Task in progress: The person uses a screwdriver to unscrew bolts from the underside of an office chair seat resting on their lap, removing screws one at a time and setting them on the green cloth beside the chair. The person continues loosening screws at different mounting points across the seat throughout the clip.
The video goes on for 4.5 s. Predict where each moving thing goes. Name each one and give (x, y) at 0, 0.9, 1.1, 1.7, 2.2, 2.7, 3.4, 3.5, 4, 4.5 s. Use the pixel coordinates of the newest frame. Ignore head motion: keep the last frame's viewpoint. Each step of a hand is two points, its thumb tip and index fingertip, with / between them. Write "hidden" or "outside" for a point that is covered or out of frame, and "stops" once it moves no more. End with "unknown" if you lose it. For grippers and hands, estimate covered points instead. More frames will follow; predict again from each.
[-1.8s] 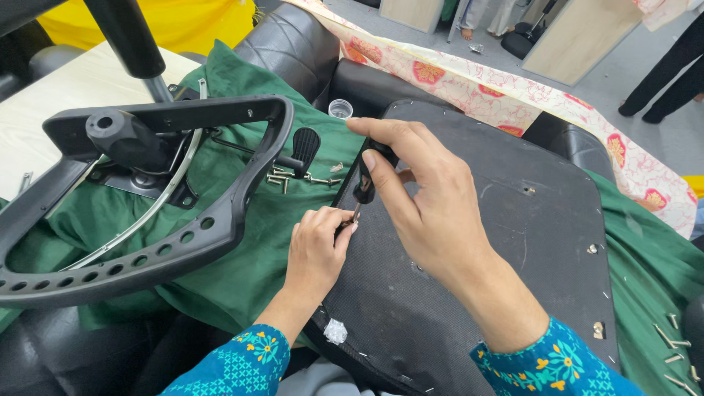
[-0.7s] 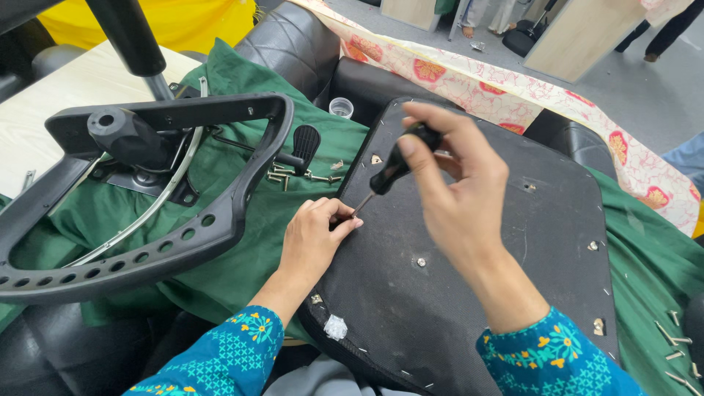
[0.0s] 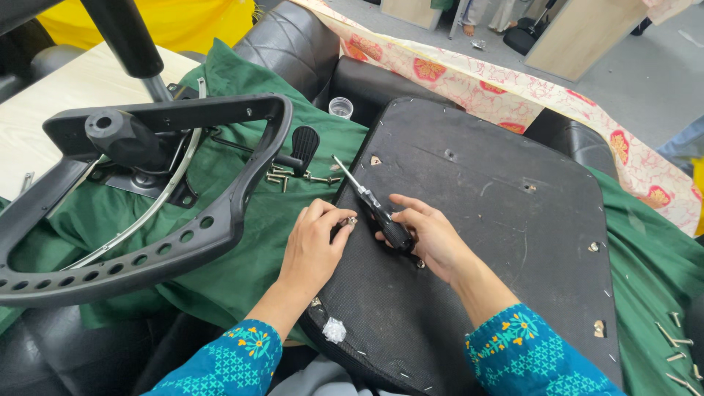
black-handled screwdriver: (377, 211) (379, 211) (380, 211) (380, 211) (389, 206) (395, 207) (379, 207) (379, 208) (373, 210) (370, 210)
left hand: (351, 227)/(351, 216) (352, 230)/(351, 218) (354, 222)/(348, 218) (353, 225)/(345, 222) (360, 230)/(354, 213) (355, 226)/(359, 210) (347, 226)/(356, 222) (349, 228)/(354, 224) (357, 237)/(352, 231) (355, 222)/(351, 217)

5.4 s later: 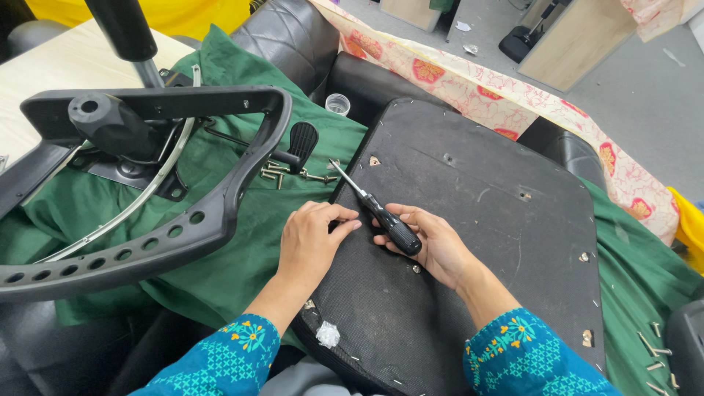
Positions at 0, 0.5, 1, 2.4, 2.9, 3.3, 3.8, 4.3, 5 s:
black-handled screwdriver: (378, 211) (374, 214) (362, 194) stops
left hand: (357, 223)/(351, 216) (353, 226)/(355, 215) (354, 237)/(339, 192) (357, 241)/(338, 194) (354, 237)/(338, 194) stops
right hand: (408, 215)/(387, 207) (386, 229)/(386, 212) (347, 238)/(350, 216) (348, 226)/(345, 221) (347, 225)/(345, 219) (348, 222)/(348, 210) (346, 221)/(351, 215) (345, 224)/(348, 215) (340, 223)/(355, 217)

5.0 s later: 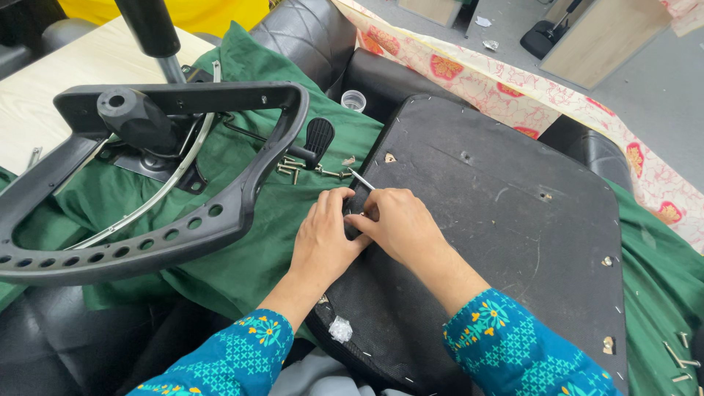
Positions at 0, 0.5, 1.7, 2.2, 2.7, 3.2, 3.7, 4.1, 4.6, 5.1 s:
black-handled screwdriver: (371, 187) (371, 187) (371, 187) (371, 187) (371, 187) (371, 187) (371, 187) (371, 187) (371, 187) (413, 212)
left hand: (371, 233)/(349, 194) (373, 235)/(348, 192) (370, 237)/(350, 195) (368, 236)/(351, 196) (368, 235)/(349, 196) (377, 240)/(346, 194) (372, 234)/(342, 194) (372, 237)/(342, 193) (369, 233)/(346, 192) (367, 223)/(358, 212)
right hand: (353, 220)/(369, 215) (354, 221)/(368, 216) (365, 224)/(360, 210) (364, 224)/(362, 213) (362, 225)/(363, 210) (364, 229)/(361, 208) (362, 226)/(366, 204) (359, 224)/(368, 217) (360, 224)/(371, 219) (408, 230)/(411, 203)

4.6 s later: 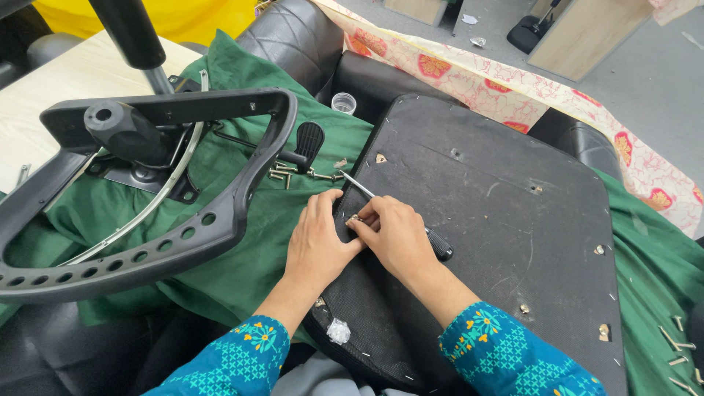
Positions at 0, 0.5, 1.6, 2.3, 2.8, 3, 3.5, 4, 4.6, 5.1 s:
black-handled screwdriver: (372, 196) (396, 211) (418, 168) (408, 185) (416, 184) (415, 181) (408, 179) (401, 174) (398, 173) (399, 168)
left hand: (362, 233)/(337, 193) (359, 223)/(350, 212) (361, 221)/(351, 214) (357, 223)/(357, 213) (357, 224)/(359, 214) (356, 224)/(357, 214) (357, 225)/(355, 214) (357, 225)/(357, 215) (360, 227)/(360, 204) (356, 224)/(357, 203)
right hand: (352, 223)/(363, 218) (400, 227)/(402, 201) (415, 154)/(439, 107) (391, 175)/(409, 130) (398, 171)/(419, 132) (405, 166)/(427, 125) (389, 165)/(408, 125) (391, 155)/(386, 114) (396, 145)/(385, 102) (393, 142)/(385, 104)

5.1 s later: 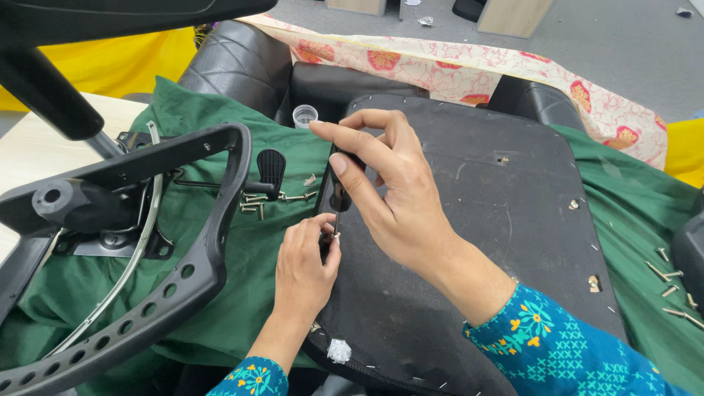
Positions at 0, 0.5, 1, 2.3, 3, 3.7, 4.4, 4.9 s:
black-handled screwdriver: (341, 191) (343, 190) (368, 195) (360, 201) (359, 204) (355, 198) stops
small silver bolt: (333, 234) (335, 235) (348, 235) stops
left hand: (335, 239)/(330, 219) (340, 236)/(332, 223) (344, 235)/(330, 223) (339, 237)/(330, 227) (339, 238)/(329, 225) (337, 239)/(333, 232) (340, 234)/(326, 223) (337, 234)/(322, 232)
right hand: (338, 161)/(320, 126) (346, 164)/(328, 125) (362, 180)/(346, 133) (354, 178)/(327, 150) (360, 178)/(341, 148) (364, 189)/(332, 145) (350, 173)/(333, 140) (347, 193)/(330, 154)

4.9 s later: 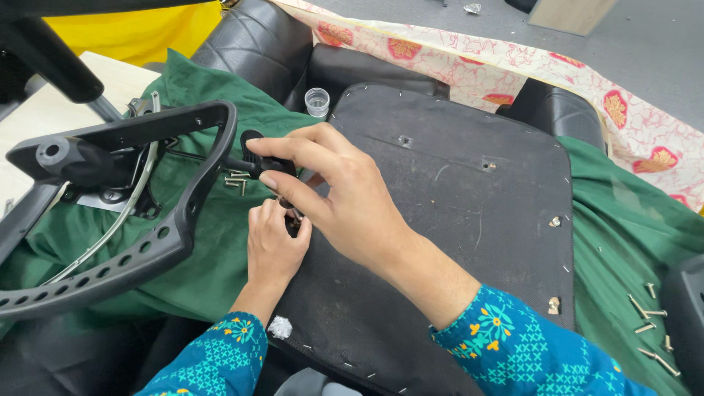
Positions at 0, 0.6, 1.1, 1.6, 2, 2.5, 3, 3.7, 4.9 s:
black-handled screwdriver: (282, 189) (312, 189) (306, 198) (313, 203) (320, 207) (307, 197) (294, 198) (308, 200) (303, 206)
right hand: (271, 183)/(258, 146) (297, 171)/(305, 159) (286, 199)/(315, 173) (294, 216)/(304, 183) (300, 221)/(312, 187) (294, 200)/(299, 160) (298, 181)/(275, 140) (298, 182)/(302, 168) (286, 200)/(299, 180)

